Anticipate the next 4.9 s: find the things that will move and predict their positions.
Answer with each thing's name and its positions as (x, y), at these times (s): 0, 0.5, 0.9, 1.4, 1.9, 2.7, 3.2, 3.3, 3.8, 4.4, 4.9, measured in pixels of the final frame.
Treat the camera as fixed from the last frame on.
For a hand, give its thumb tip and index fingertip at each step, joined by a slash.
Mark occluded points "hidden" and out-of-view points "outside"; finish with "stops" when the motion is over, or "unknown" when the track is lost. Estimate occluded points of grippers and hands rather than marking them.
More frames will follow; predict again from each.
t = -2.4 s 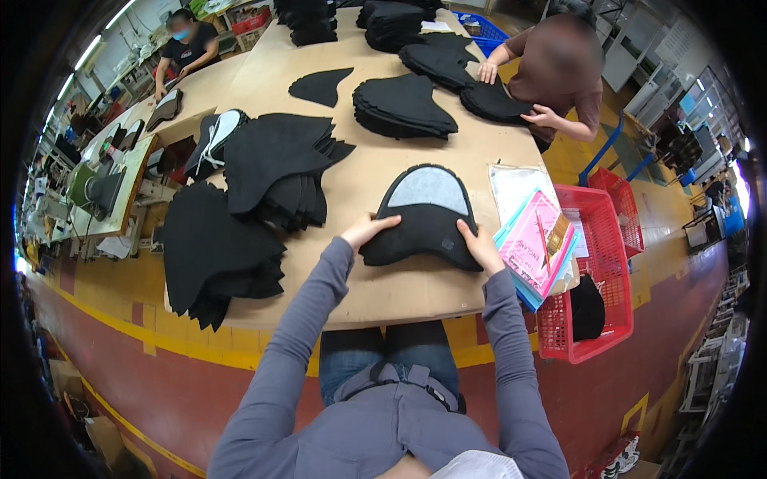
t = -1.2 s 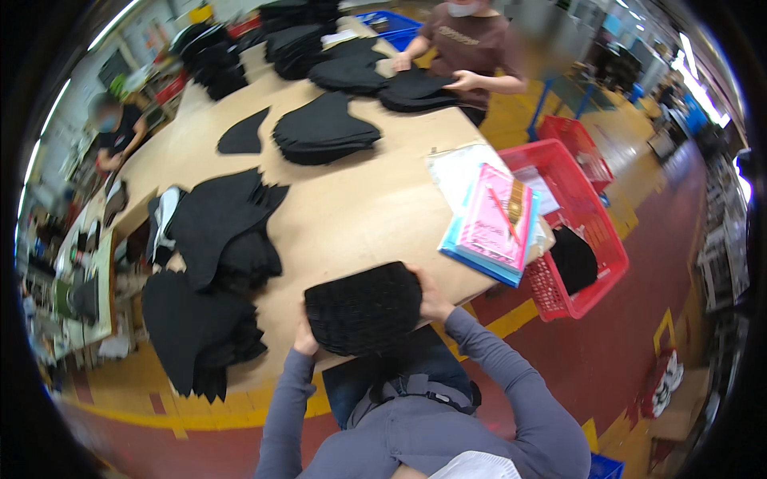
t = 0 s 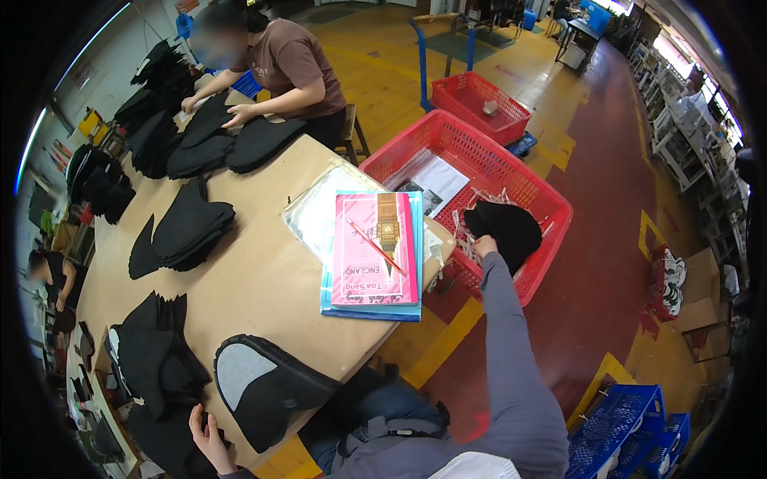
stack of black shoe uppers with grey toe patch: (266, 386) (266, 386) (266, 386) (266, 386) (266, 386) (339, 422) (310, 399) (283, 383) (282, 376) (265, 390) (265, 390)
white tying strip: (470, 243) (397, 309) (294, 396) (282, 412) (263, 381) (341, 424) (318, 404) (297, 393) (280, 381) (259, 364) (263, 364)
left hand: (209, 413)/(200, 403) (292, 385)/(271, 350) (208, 423)/(220, 410) (279, 424)/(280, 413) (226, 417)/(236, 427) (307, 442)/(312, 433) (279, 433)/(283, 424) (245, 416)/(248, 406) (252, 403)/(256, 392) (260, 373)/(259, 358) (237, 371)/(251, 372)
right hand: (476, 245)/(475, 243) (370, 321)/(364, 319) (299, 405)/(283, 390) (288, 404)/(291, 397) (314, 337)/(319, 339) (360, 399)/(354, 399) (334, 374)/(327, 373) (312, 350)/(300, 347) (332, 327)/(310, 342) (248, 360)/(264, 354) (257, 399)/(260, 399)

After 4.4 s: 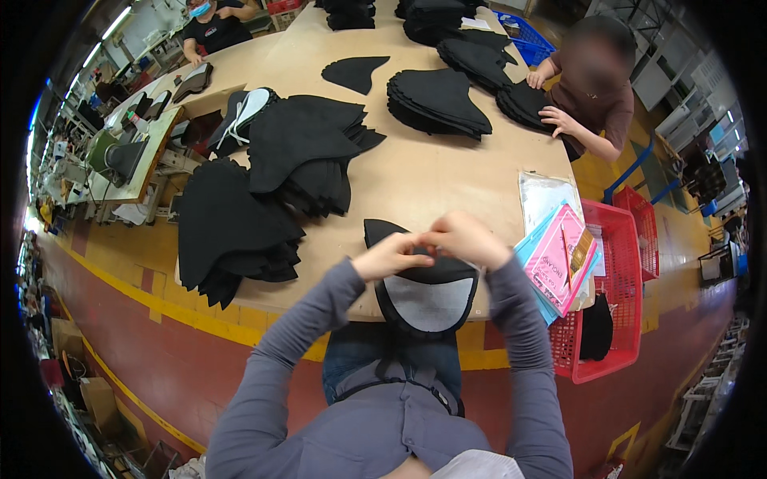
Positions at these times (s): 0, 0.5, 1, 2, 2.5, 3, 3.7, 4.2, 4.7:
white tying strip: (429, 249) (432, 252) (400, 254) (406, 273) (405, 267) (392, 264) stops
left hand: (421, 256)/(431, 245) (410, 237)/(414, 248) (393, 256)/(392, 254) (373, 268)/(379, 269) (388, 258)/(398, 255) (388, 257)/(394, 260) (382, 267)/(390, 271) (356, 252)/(367, 259) (354, 258)/(361, 262)
right hand: (429, 239)/(442, 247) (384, 271)/(382, 272) (425, 212)/(413, 223) (416, 265)/(424, 286) (395, 274)/(393, 271) (400, 271)/(396, 260) (400, 276)/(399, 270) (415, 278)/(414, 287) (413, 263)/(427, 282)

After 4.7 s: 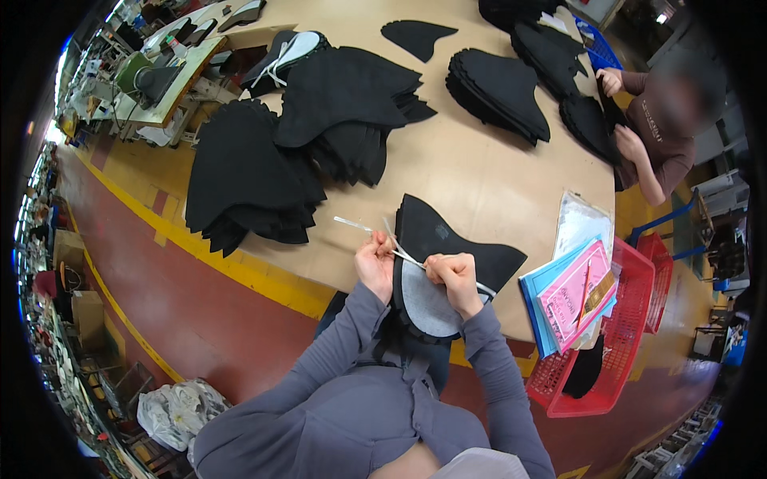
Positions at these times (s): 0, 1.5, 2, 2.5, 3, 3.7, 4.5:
stack of black shoe uppers with grey toe patch: (446, 268) (310, 30) (294, 54) (290, 50) stops
white tying strip: (410, 259) (276, 17) (278, 50) (272, 48) (272, 42) stops
thick stack of black shoe uppers: (246, 162) (246, 162) (246, 162) (246, 162) (240, 173) (339, 239) (416, 248)
left hand: (374, 232)/(379, 238) (235, 84)/(270, 62) (256, 40)/(264, 42) (278, 38)/(267, 39) (218, 152)/(207, 154) (316, 270)/(288, 231) (393, 264)/(372, 203)
right hand: (434, 258)/(442, 282) (389, 198)/(420, 156) (379, 214)/(384, 190) (384, 219)/(389, 196) (381, 195)/(381, 184) (368, 255)/(388, 209) (426, 279)/(457, 231)

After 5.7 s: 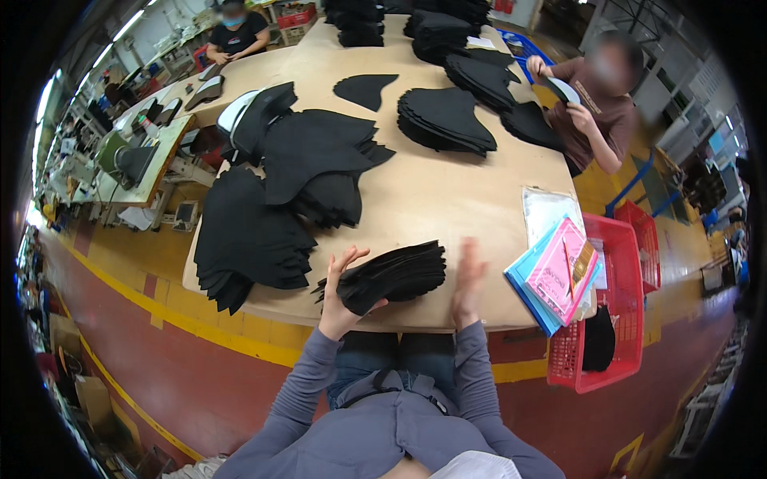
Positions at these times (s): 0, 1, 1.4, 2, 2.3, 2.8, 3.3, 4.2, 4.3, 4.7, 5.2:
thick stack of black shoe uppers: (391, 275) (366, 280) (371, 279) (378, 278) (377, 276) (376, 270) (372, 265) (418, 278) (421, 276) (423, 287) (383, 280)
left hand: (388, 301)/(354, 249) (381, 299)/(339, 251) (380, 299)/(323, 246) (380, 300)/(355, 267) (378, 298)/(339, 250) (375, 289)/(331, 237) (369, 282)/(353, 257) (369, 346)/(406, 325) (382, 354)/(404, 325) (399, 365)/(403, 314) (388, 342)/(383, 313)
right hand: (458, 267)/(463, 240) (372, 285)/(383, 235) (418, 326)/(445, 232) (445, 280)/(462, 230) (445, 271)/(454, 227) (490, 315)/(506, 257) (420, 346)/(424, 294) (466, 262)/(449, 238) (455, 260)/(439, 236) (444, 259)/(426, 237) (423, 284)/(430, 269)

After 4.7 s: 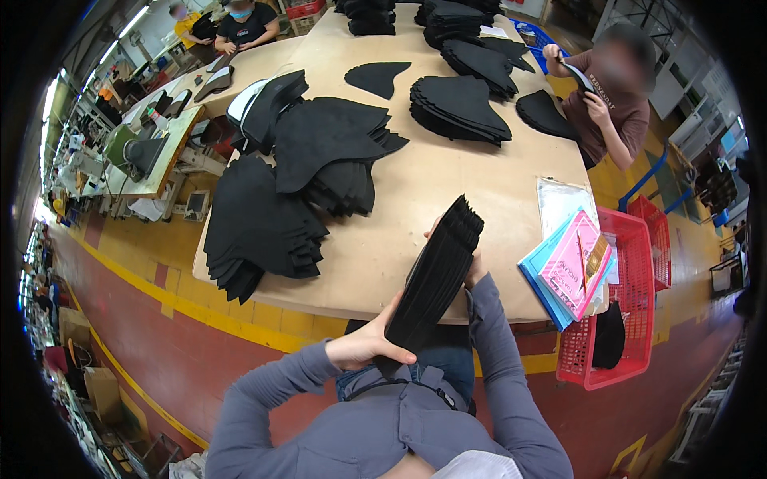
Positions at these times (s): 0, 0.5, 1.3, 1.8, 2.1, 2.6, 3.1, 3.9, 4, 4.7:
thick stack of black shoe uppers: (435, 278) (395, 269) (393, 273) (402, 273) (408, 268) (415, 272) (417, 271) stops
left hand: (410, 358)/(415, 305) (400, 334)/(395, 304) (398, 341)/(397, 314) (405, 349)/(391, 303) (407, 349)/(391, 298) (398, 338)/(387, 297) (402, 327)/(387, 296) (399, 338)/(388, 301) (397, 337)/(387, 301) (399, 326)/(388, 294)
right hand: (456, 249)/(439, 227) (436, 275)/(443, 260) (416, 286)/(431, 268) (427, 292)/(450, 267) (425, 287)/(462, 261) (429, 283)/(450, 261) (424, 285)/(442, 265) (431, 288)/(439, 268) (426, 292)/(435, 271) (411, 289)/(437, 263)

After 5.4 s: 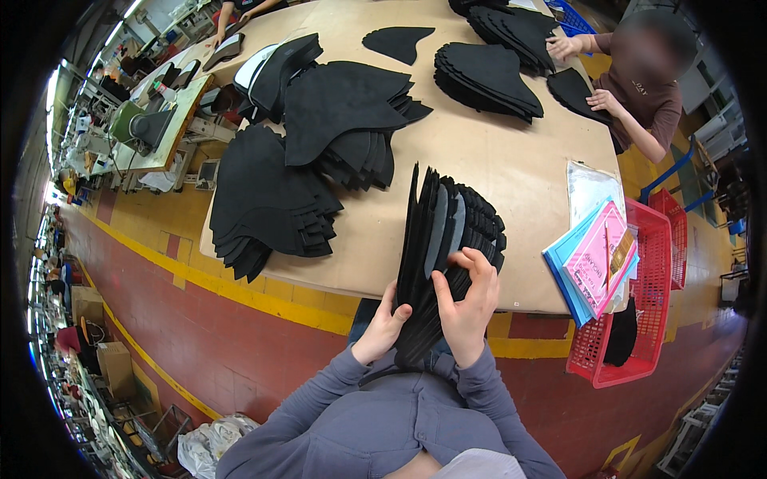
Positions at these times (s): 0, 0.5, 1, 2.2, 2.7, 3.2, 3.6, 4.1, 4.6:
thick stack of black shoe uppers: (446, 254) (444, 255) (453, 254) (455, 255) (494, 279) (506, 266) (466, 267) (385, 242) (463, 244)
thin bunch of black shoe uppers: hidden hidden hidden (424, 236) (464, 234) (260, 194) (246, 202) stops
left hand: (406, 305)/(404, 277) (402, 302)/(400, 277) (405, 312)/(411, 277) (411, 306)/(405, 275) (413, 291)/(424, 268) (218, 207)/(234, 225) (444, 287)/(440, 237) (368, 250)/(354, 232) (416, 269)/(411, 221)
right hand: (445, 269)/(465, 250) (426, 274)/(452, 250) (439, 275)/(459, 255) (440, 282)/(462, 261) (504, 297)/(538, 280) (524, 287)/(563, 269) (470, 288)/(535, 253) (390, 276)/(390, 244) (487, 271)/(517, 227)

